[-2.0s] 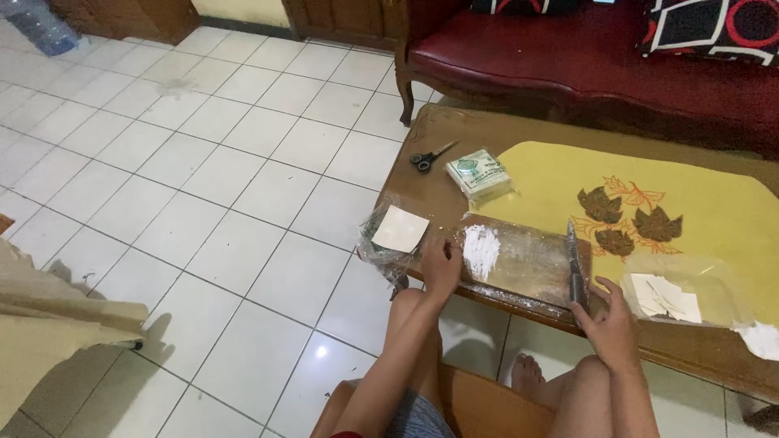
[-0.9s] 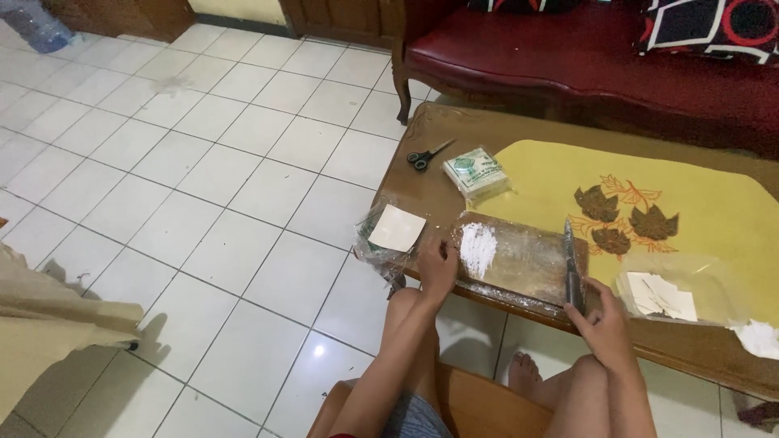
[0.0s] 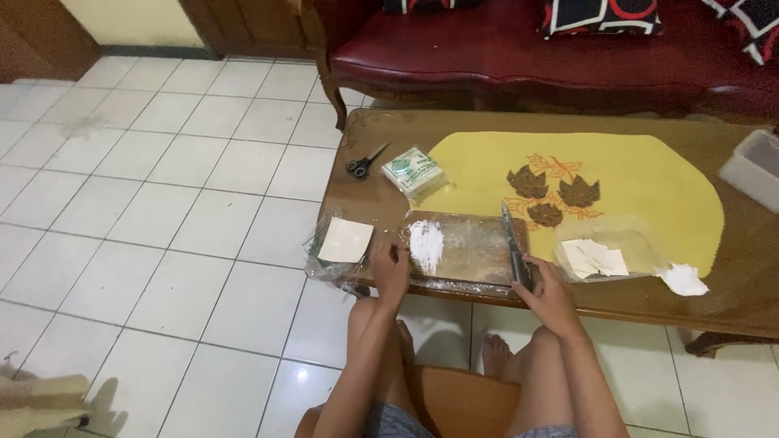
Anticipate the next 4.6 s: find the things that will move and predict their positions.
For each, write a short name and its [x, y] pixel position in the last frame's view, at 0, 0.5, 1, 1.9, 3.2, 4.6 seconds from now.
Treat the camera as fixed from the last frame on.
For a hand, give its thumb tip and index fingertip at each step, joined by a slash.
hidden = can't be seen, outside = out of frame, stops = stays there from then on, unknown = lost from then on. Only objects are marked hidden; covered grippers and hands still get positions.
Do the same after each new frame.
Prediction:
square stack of pale dough wrappers: [346, 241] [346, 241] [346, 241] [346, 241] [351, 235] [426, 229]
left hand: [400, 246]/[403, 254] [399, 248]/[405, 254] [400, 248]/[404, 255] [381, 245]/[385, 244] [340, 232]/[323, 215] [409, 234]/[419, 222]
right hand: [515, 283]/[527, 261] [516, 283]/[526, 262] [517, 284]/[526, 263] [511, 281]/[523, 258] [513, 282]/[519, 259] [502, 288]/[507, 259]

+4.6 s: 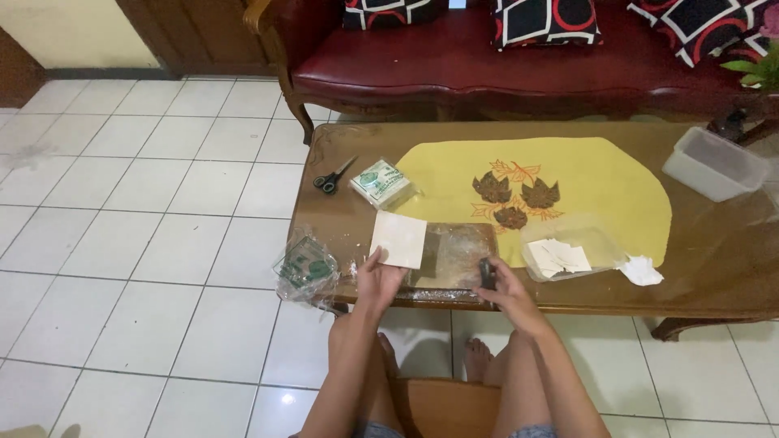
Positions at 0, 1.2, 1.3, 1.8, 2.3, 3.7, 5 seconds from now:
square stack of pale dough wrappers: [398, 240] [399, 257] [400, 258] [397, 257] stops
black-handled kitchen knife: [484, 258] [413, 278] [412, 281] [408, 284] [414, 280] [413, 280] [434, 269]
left hand: [381, 246]/[391, 233] [373, 242]/[394, 233] [371, 243]/[393, 234] [364, 239]/[390, 228] [361, 239]/[386, 227] [363, 249]/[373, 224] [358, 241]/[374, 223]
right hand: [475, 292]/[478, 264] [433, 296]/[433, 293] [431, 297]/[432, 295] [428, 302]/[427, 302] [432, 297]/[431, 304] [429, 295]/[429, 302] [445, 287]/[441, 289]

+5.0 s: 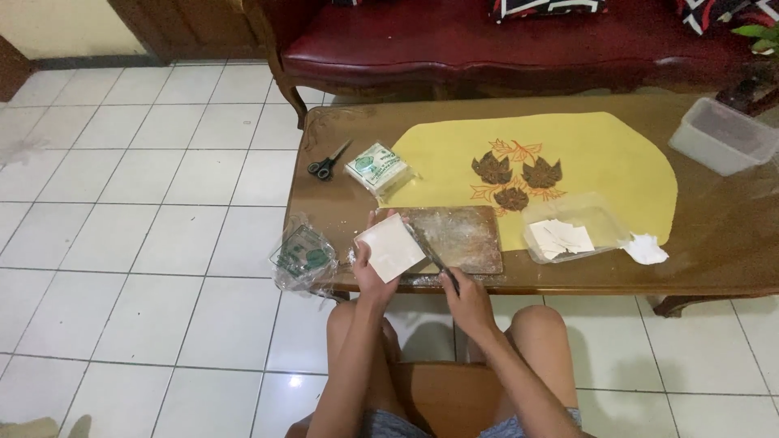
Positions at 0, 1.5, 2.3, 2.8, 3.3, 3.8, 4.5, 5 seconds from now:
black-handled kitchen knife: [433, 255] [431, 260] [421, 259] [418, 260] [415, 263] [419, 261] [424, 256] [424, 257]
left hand: [354, 230]/[370, 211] [354, 237]/[365, 216] [361, 226]/[387, 216] stops

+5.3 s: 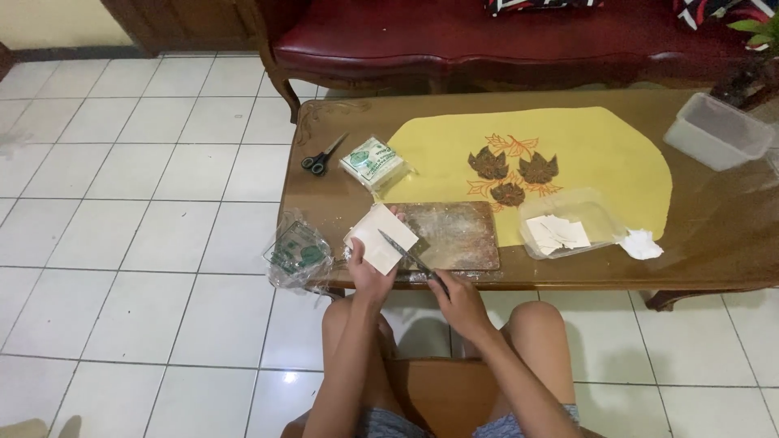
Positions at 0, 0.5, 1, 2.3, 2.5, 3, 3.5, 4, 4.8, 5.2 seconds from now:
square stack of pale dough wrappers: [382, 238] [382, 239] [383, 239] [385, 239] [385, 239] [382, 239] [386, 239] [412, 246] [399, 238] [394, 240]
black-handled kitchen knife: [414, 259] [417, 255] [419, 254] [418, 256] [421, 254] [428, 251] [443, 254] [457, 234] [476, 226] [415, 262]
left hand: [351, 219]/[379, 209] [349, 221]/[379, 209] [350, 222]/[379, 210] [350, 225]/[378, 215] [351, 223]/[380, 211] [351, 228]/[377, 217] [353, 222]/[381, 214] [393, 238]/[412, 235] [385, 231]/[390, 221] [371, 233]/[388, 223]
right hand: [431, 279]/[429, 275] [433, 276]/[431, 270] [434, 274]/[433, 269] [436, 276]/[432, 271] [438, 274]/[435, 269] [441, 273]/[438, 270] [449, 267]/[441, 270] [434, 260]/[438, 270] [472, 242]/[462, 257] [430, 270]/[433, 288]

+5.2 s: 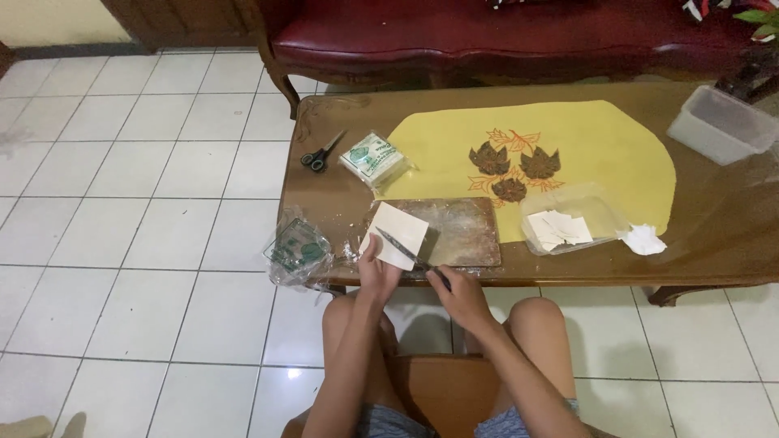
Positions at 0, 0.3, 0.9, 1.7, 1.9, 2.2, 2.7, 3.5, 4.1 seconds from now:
black-handled kitchen knife: [415, 258] [418, 256] [422, 250] [424, 249] [417, 254] [417, 257] [420, 254] [423, 252] [441, 250]
right hand: [430, 267]/[434, 285] [431, 267]/[438, 285] [436, 263]/[437, 280] [437, 262]/[438, 280] [433, 265]/[434, 284] [432, 266]/[435, 283] [435, 264]/[437, 284] [437, 263]/[436, 280] [449, 262]/[444, 270]

